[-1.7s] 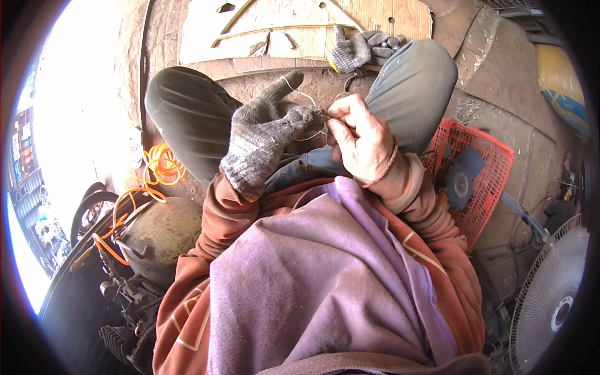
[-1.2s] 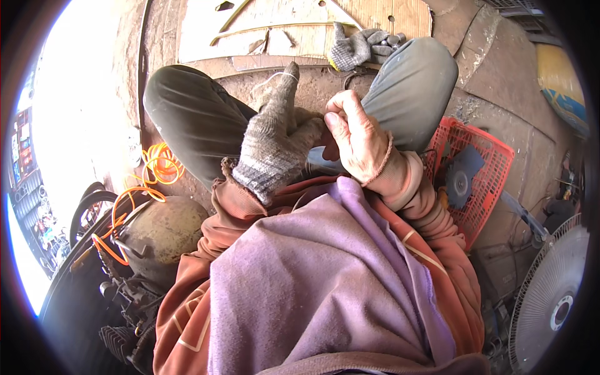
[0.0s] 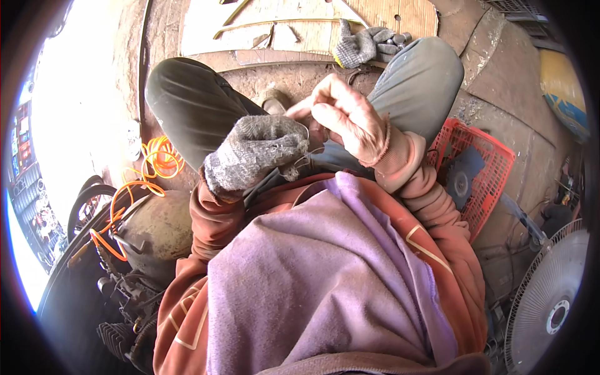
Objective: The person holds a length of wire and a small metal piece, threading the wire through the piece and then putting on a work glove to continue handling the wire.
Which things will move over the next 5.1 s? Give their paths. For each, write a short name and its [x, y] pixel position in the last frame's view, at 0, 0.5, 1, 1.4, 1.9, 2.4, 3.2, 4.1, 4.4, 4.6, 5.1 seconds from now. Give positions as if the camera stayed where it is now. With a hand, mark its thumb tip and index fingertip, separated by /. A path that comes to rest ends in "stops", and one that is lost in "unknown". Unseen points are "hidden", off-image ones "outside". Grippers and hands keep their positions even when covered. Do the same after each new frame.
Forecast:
thin white thread-like wire: [313, 150] [286, 128] [225, 111] [250, 77] [276, 94] [273, 123] [329, 94] [286, 146] [288, 153] [286, 151] [256, 111]
small metal needle: hidden hidden hidden [261, 121] hidden hidden hidden [286, 121] [280, 125] stops
left hand: [296, 141]/[304, 140] [225, 112]/[243, 108] [137, 146]/[176, 114] [188, 88]/[228, 60] [198, 111]/[249, 97] [200, 144]/[212, 135] [196, 144]/[205, 131] [239, 129]/[251, 101] [239, 130]/[253, 101] [239, 129]/[252, 100] [258, 127]/[270, 98]
right hand: [321, 105]/[320, 107] [337, 86]/[336, 90] [304, 86]/[302, 88] [263, 98]/[263, 104] [309, 86]/[309, 81] [382, 68]/[377, 71] [522, 61]/[519, 60] [312, 118]/[302, 113] [307, 122]/[300, 118] [308, 123]/[302, 118] [297, 131]/[289, 125]

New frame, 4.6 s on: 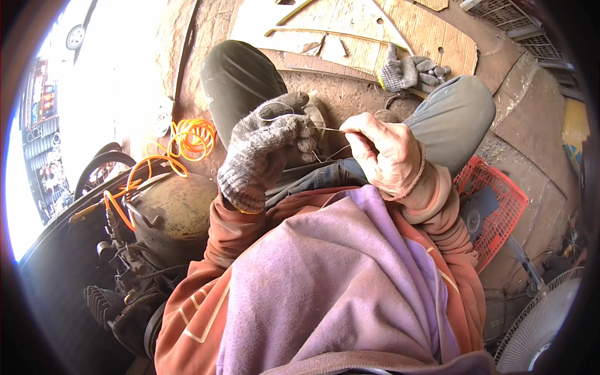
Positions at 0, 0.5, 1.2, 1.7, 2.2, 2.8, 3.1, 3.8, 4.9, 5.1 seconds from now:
thin white thread-like wire: [328, 157] [307, 113] [349, 127] [397, 136] [408, 121] [318, 132] [312, 124] [305, 123] [320, 116] [318, 117]
small metal needle: [330, 129] [327, 133] hidden hidden hidden [336, 136] [334, 136] [328, 137] [344, 135] [346, 134]
left hand: [289, 126]/[302, 102] [309, 128]/[321, 103] [303, 141]/[300, 120] [275, 145]/[280, 126] [279, 128]/[281, 111] [307, 132]/[312, 110] [315, 134]/[312, 105] [318, 140]/[310, 106] [325, 131]/[320, 107] [326, 127]/[318, 103]
right hand: [353, 135]/[349, 129] [341, 140]/[335, 133] [431, 86]/[425, 83] [544, 115]/[540, 117] [547, 119]/[545, 120] [361, 143]/[354, 134] [356, 143]/[350, 136] [347, 142]/[342, 137] [358, 144]/[355, 141] [358, 144]/[357, 141]

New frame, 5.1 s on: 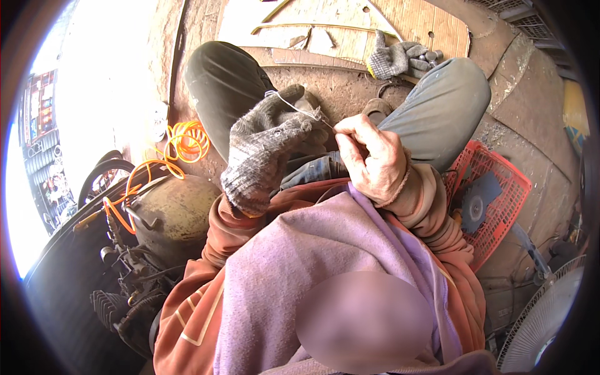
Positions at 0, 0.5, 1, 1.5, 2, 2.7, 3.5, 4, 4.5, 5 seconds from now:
thin white thread-like wire: [300, 110] [303, 111] [328, 134] [316, 128] [255, 128] [304, 101] [356, 86] [379, 90] [257, 112] [257, 107]
small metal needle: [329, 125] hidden hidden hidden hidden hidden hidden [545, 52] [303, 133] [302, 132]
left hand: [307, 119]/[301, 96] [320, 136]/[305, 98] [320, 152]/[308, 108] [256, 140]/[263, 118] [200, 121]/[287, 105] [228, 116]/[243, 101] [248, 131]/[246, 113] [248, 132]/[247, 114] [269, 124]/[280, 106] [275, 129]/[285, 109]
right hand: [343, 134]/[341, 131] [336, 141]/[330, 123] [367, 100]/[359, 101] [417, 70]/[406, 67] [287, 114]/[277, 121] [374, 76]/[366, 81] [521, 59]/[512, 42] [539, 64]/[534, 54] [326, 142]/[321, 137] [323, 141]/[319, 136]

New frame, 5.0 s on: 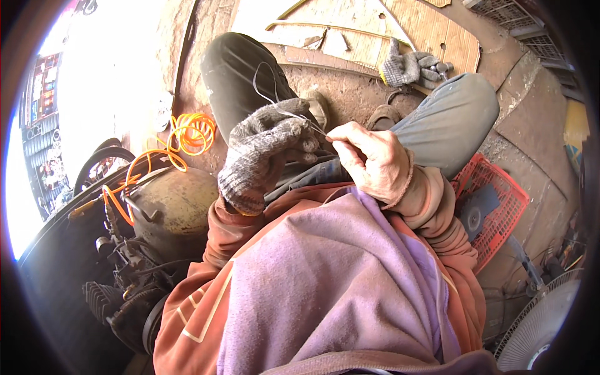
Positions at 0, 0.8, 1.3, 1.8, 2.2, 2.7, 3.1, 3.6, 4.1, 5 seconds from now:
thin white thread-like wire: [277, 103] [282, 114] [345, 126] [376, 132] [380, 131] [398, 122] [306, 119] [302, 112] [320, 111] hidden
small metal needle: [320, 132] hidden hidden hidden hidden hidden [332, 134] [323, 138] hidden hidden
left hand: [294, 127]/[303, 108] [327, 146]/[319, 111] [299, 148]/[297, 124] [283, 160]/[284, 145] [262, 153]/[262, 134] [272, 137]/[270, 108] [299, 134]/[296, 104] [297, 132]/[298, 105] [326, 142]/[310, 104] [248, 41]/[306, 57]
right hand: [340, 143]/[337, 138] [330, 135]/[325, 123] [444, 75]/[434, 73] [499, 84]/[493, 82] [523, 95]/[519, 91] [537, 112]/[537, 106] [354, 142]/[348, 135] [344, 147]/[336, 139] [341, 138]/[337, 124] [464, 13]/[460, 15]

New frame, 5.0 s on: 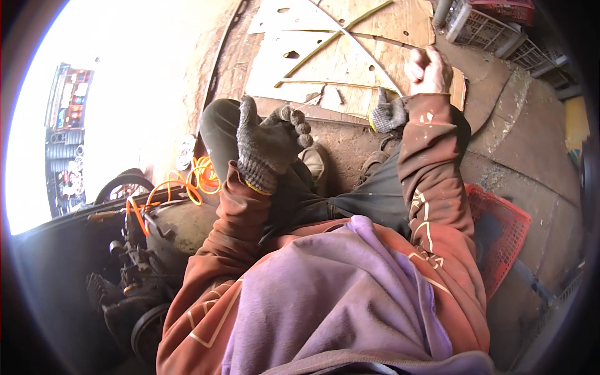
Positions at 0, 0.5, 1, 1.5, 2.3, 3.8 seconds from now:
thin white thread-like wire: hidden hidden [427, 121] [389, 132] [370, 131] [369, 156]
small metal needle: hidden hidden hidden [517, 140] hidden [372, 128]
left hand: [246, 100]/[288, 112] [235, 106]/[272, 127] [318, 103]/[330, 95] [300, 91]/[323, 110] [347, 122]/[359, 111] [368, 142]/[366, 124]
right hand: [429, 46]/[424, 49] [470, 73]/[469, 72] [552, 137]/[550, 141] [505, 144]/[510, 141] [393, 147]/[394, 141] [374, 145]/[372, 132]

